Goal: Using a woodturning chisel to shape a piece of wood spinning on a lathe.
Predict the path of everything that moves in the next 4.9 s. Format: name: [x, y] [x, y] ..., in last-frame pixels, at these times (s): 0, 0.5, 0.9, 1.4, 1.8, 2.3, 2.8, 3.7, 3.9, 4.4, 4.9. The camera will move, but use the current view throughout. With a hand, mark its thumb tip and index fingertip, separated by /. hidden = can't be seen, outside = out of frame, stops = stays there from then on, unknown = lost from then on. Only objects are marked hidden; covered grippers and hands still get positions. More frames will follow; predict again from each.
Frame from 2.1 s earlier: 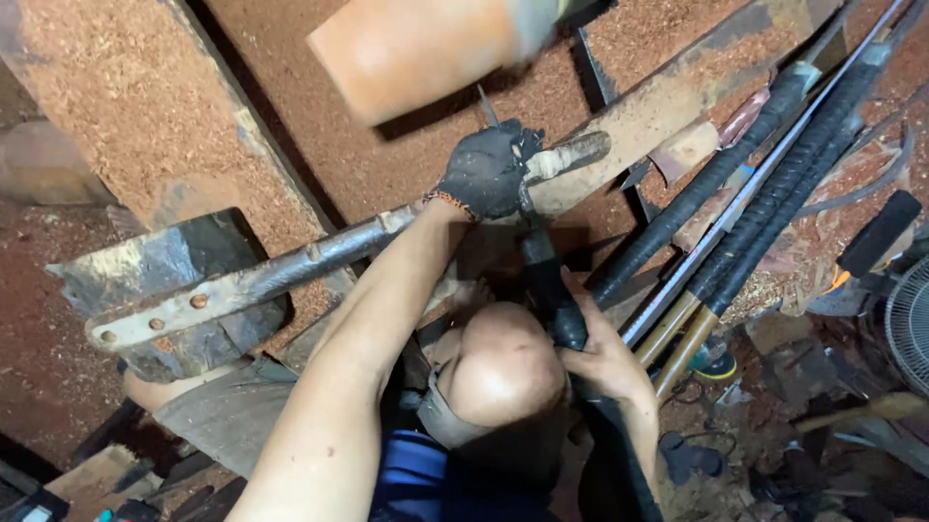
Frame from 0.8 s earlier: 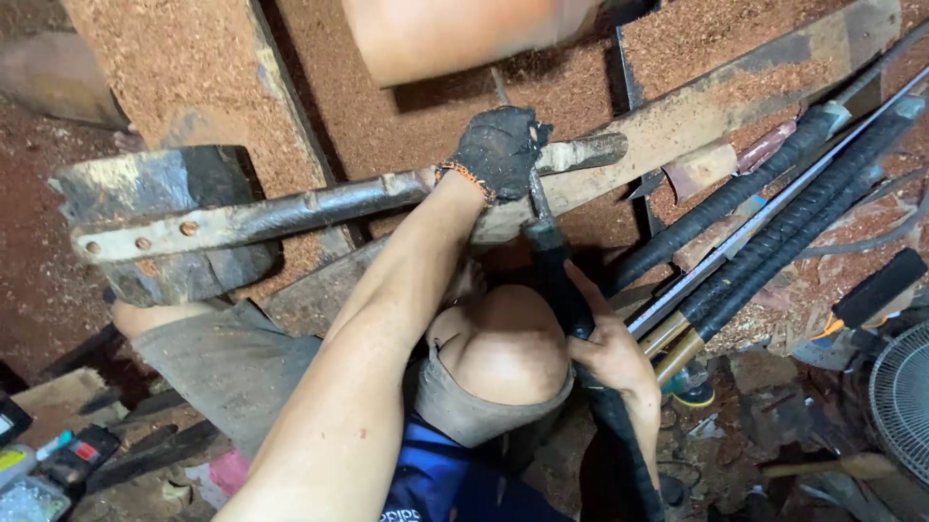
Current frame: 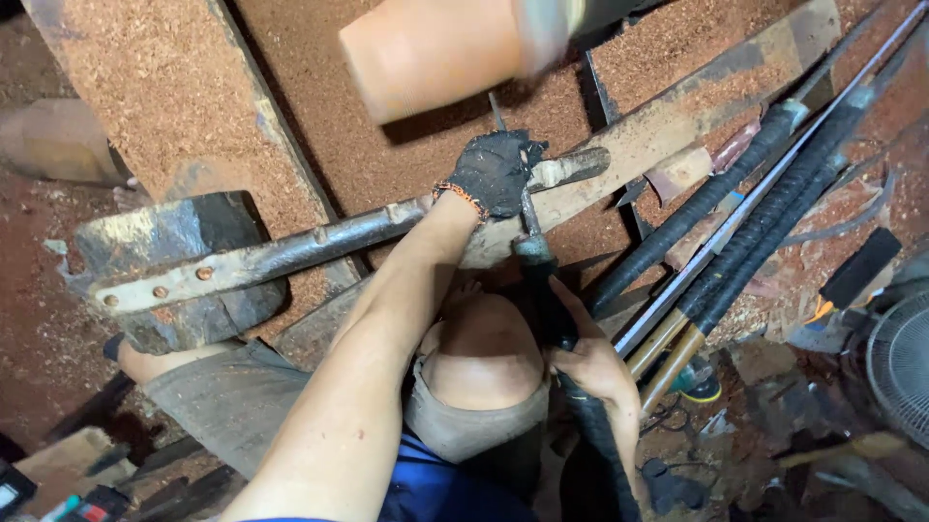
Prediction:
long woodturning chisel with black wrapped handle: [555, 307] [590, 297] [604, 292] [586, 302] [567, 307] [580, 306] [616, 291] [567, 304] [566, 303] [586, 285] [591, 277]
left hand: [524, 172]/[544, 148] [523, 166]/[517, 169] [516, 185]/[514, 175] [534, 173]/[547, 153] [520, 177]/[551, 131] [538, 163]/[558, 137] [525, 178]/[545, 145] [525, 164]/[560, 131] [534, 161]/[565, 131] [522, 164]/[540, 137] [517, 175]/[530, 151]
right hand: [546, 355]/[552, 279] [589, 343]/[578, 269] [607, 329]/[593, 262] [578, 344]/[580, 276] [559, 339]/[572, 277] [585, 352]/[579, 276] [628, 336]/[603, 260] [562, 347]/[564, 274] [555, 347]/[559, 276] [578, 328]/[574, 260] [583, 319]/[580, 250]

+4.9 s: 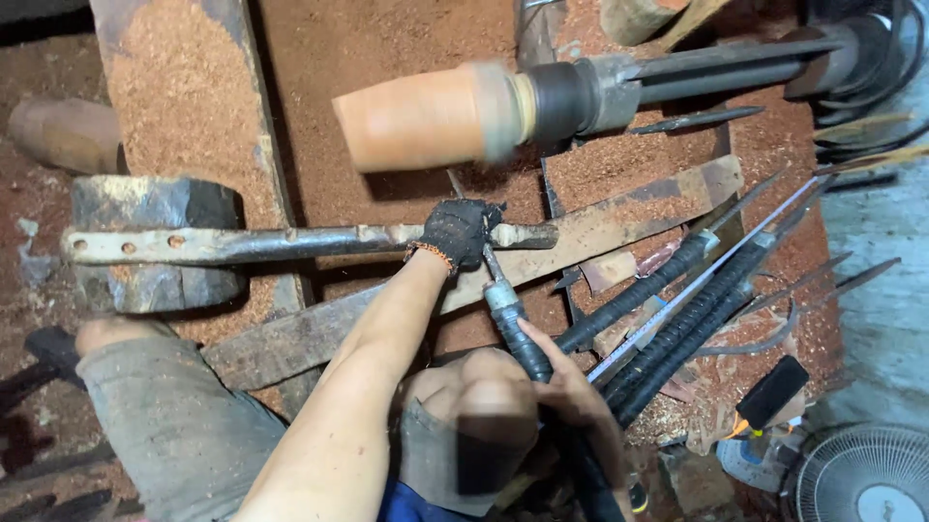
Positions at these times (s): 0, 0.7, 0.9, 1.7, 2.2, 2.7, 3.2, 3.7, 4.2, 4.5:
long woodturning chisel with black wrapped handle: [525, 348] [512, 343] [527, 362] [514, 395] [523, 365] [513, 368] [500, 368] [506, 362] [522, 360] [531, 355]
left hand: [472, 244]/[487, 227] [498, 239]/[525, 212] [502, 239]/[525, 194] [452, 170]/[443, 88] [463, 260]/[504, 220] [478, 251]/[520, 219] [466, 266]/[493, 237] [469, 256]/[476, 233] [461, 257]/[468, 241] [449, 262]/[462, 250]
right hand: [512, 386]/[519, 320] [503, 382]/[514, 320] [519, 409]/[544, 336] [502, 432]/[516, 371] [538, 400]/[526, 367] [507, 447]/[527, 369] [479, 444]/[516, 365] [505, 430]/[514, 354] [528, 430]/[532, 349] [542, 427]/[541, 348]

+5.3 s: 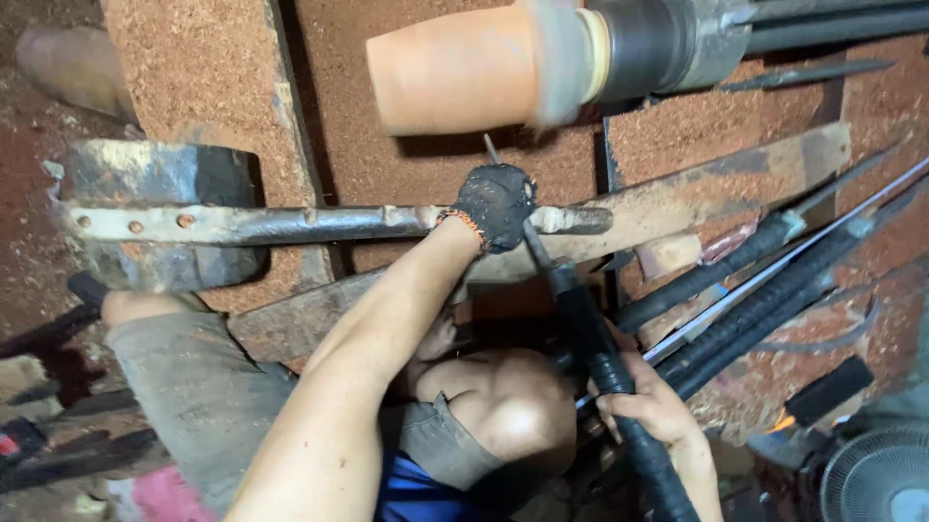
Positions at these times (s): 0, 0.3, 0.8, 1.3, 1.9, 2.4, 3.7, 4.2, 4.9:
long woodturning chisel with black wrapped handle: [588, 334] [553, 353] [526, 356] [545, 347] [566, 339] [540, 357] [585, 345] [603, 338] [543, 353]
left hand: [507, 222]/[512, 215] [512, 228]/[512, 221] [499, 223]/[501, 217] [476, 235]/[485, 227] [479, 232]/[484, 225] [491, 229]/[496, 224] [500, 248]/[510, 235] [522, 239]/[533, 209] [534, 213]/[536, 206]
right hand: [605, 407]/[602, 339] [555, 435]/[568, 346] [514, 424]/[541, 354] [544, 423]/[557, 348] [575, 407]/[574, 328] [538, 432]/[552, 352] [596, 416]/[587, 341] [621, 402]/[601, 317] [533, 423]/[559, 342]

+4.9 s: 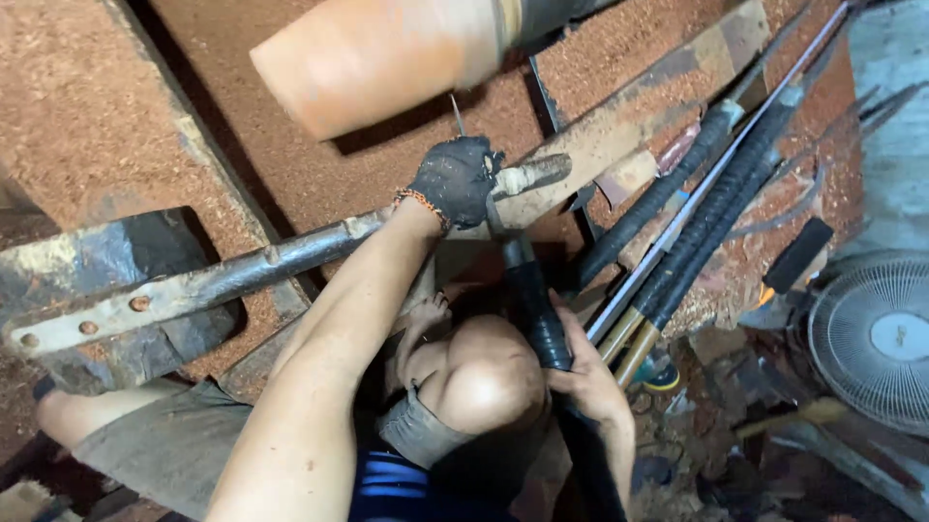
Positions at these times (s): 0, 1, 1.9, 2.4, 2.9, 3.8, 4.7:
long woodturning chisel with black wrapped handle: [537, 312] [540, 305] [575, 291] [587, 284] [594, 316] [543, 308] [508, 303]
left hand: [492, 180]/[493, 172] [471, 192]/[477, 182] [470, 207]/[474, 195] [470, 209]/[471, 198] [449, 60]/outside [470, 166]/[513, 128] [459, 187]/[503, 144]
right hand: [546, 380]/[550, 297] [533, 368]/[551, 292] [598, 354]/[582, 274] [618, 341]/[593, 259] [618, 379]/[600, 304] [554, 372]/[557, 306] [502, 373]/[522, 287]

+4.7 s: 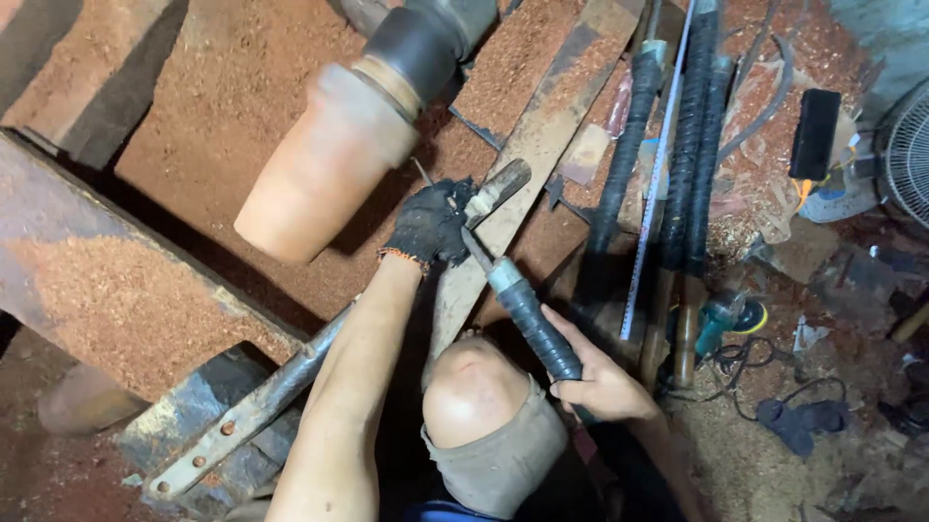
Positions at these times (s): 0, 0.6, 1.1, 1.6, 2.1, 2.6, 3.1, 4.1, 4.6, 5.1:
long woodturning chisel with black wrapped handle: [540, 328] [542, 323] [533, 330] [527, 332] [534, 326] [539, 321] [527, 324] [543, 317] [540, 313] [523, 318]
left hand: [454, 247]/[473, 193] [446, 251]/[457, 205] [443, 261]/[460, 206] [441, 248]/[460, 191] [436, 248]/[436, 217] [433, 248]/[444, 216] [441, 254]/[453, 207] [440, 250]/[448, 216] [437, 256]/[435, 233] [438, 257]/[445, 208]
right hand: [559, 396]/[545, 308] [571, 388]/[544, 300] [557, 398]/[538, 319] [544, 401]/[531, 315] [560, 395]/[537, 310] [571, 388]/[544, 305] [547, 397]/[537, 318] [569, 382]/[547, 307] [571, 375]/[547, 299] [542, 391]/[531, 311]

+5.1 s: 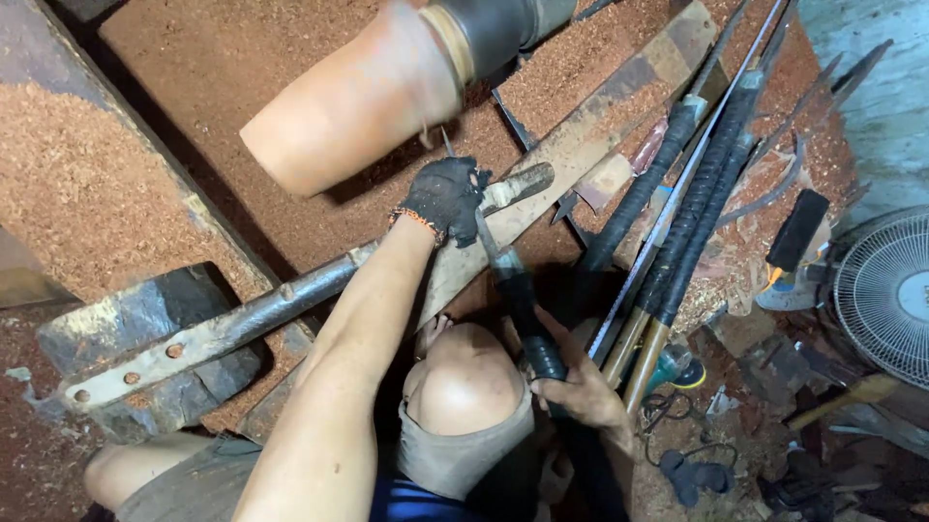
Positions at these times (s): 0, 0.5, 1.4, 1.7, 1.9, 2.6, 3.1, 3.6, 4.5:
long woodturning chisel with black wrapped handle: [530, 319] [534, 322] [557, 308] [551, 309] [546, 314] [547, 309] [575, 303] [579, 318] [565, 331]
left hand: [460, 235]/[481, 190] [459, 234]/[474, 204] [460, 242]/[467, 218] [460, 236]/[469, 213] [463, 236]/[471, 214] [453, 245]/[459, 218] [469, 214]/[487, 164] [480, 213]/[497, 177] [480, 194]/[476, 178]
right hand: [533, 392]/[539, 314] [541, 388]/[542, 315] [581, 370]/[567, 298] [563, 382]/[564, 309] [562, 384]/[551, 308] [565, 380]/[556, 302] [622, 346]/[612, 303] [606, 380]/[585, 305] [595, 397]/[564, 334]

